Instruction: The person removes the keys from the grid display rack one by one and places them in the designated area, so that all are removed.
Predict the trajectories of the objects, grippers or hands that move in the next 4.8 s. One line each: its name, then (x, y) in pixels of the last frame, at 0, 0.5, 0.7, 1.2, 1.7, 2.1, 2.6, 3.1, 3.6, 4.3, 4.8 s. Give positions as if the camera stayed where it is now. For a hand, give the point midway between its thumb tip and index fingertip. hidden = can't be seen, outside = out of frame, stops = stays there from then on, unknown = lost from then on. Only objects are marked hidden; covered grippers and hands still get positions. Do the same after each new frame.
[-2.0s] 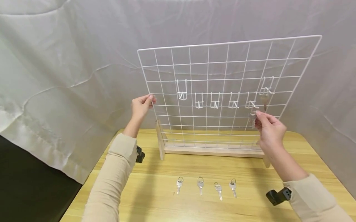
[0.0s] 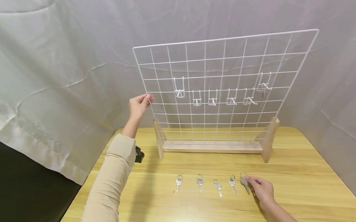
silver key on a ring: (263, 94) (263, 94) (263, 94) (263, 94) (263, 94) (263, 94) (263, 94) (262, 96) (266, 97) (270, 100) (269, 112)
right hand: (246, 179) (250, 180) (250, 180) (257, 164) (270, 127) (280, 100) (272, 90) (266, 91) (268, 91) (275, 93) (274, 106)

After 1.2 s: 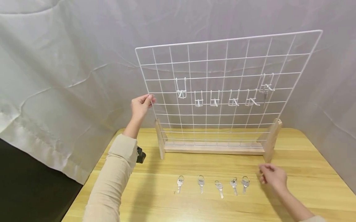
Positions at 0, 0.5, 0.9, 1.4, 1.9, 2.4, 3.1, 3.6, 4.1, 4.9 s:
silver key on a ring: (265, 96) (265, 96) (265, 96) (265, 96) (265, 97) (269, 98) (273, 101) (272, 113) (264, 136) (260, 174)
left hand: (154, 95) (153, 95) (153, 95) (153, 96) (153, 96) (153, 95) (153, 95) (153, 96) (153, 101) (154, 105)
right hand: (259, 166) (273, 128) (282, 101) (275, 91) (268, 92) (271, 92) (278, 94) (276, 107) (269, 129) (262, 166)

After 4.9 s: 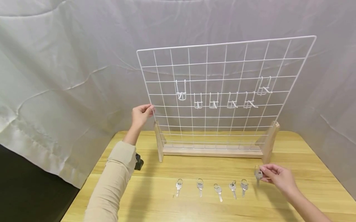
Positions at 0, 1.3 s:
silver key on a ring: (259, 175) (257, 186)
right hand: (260, 167) (261, 182)

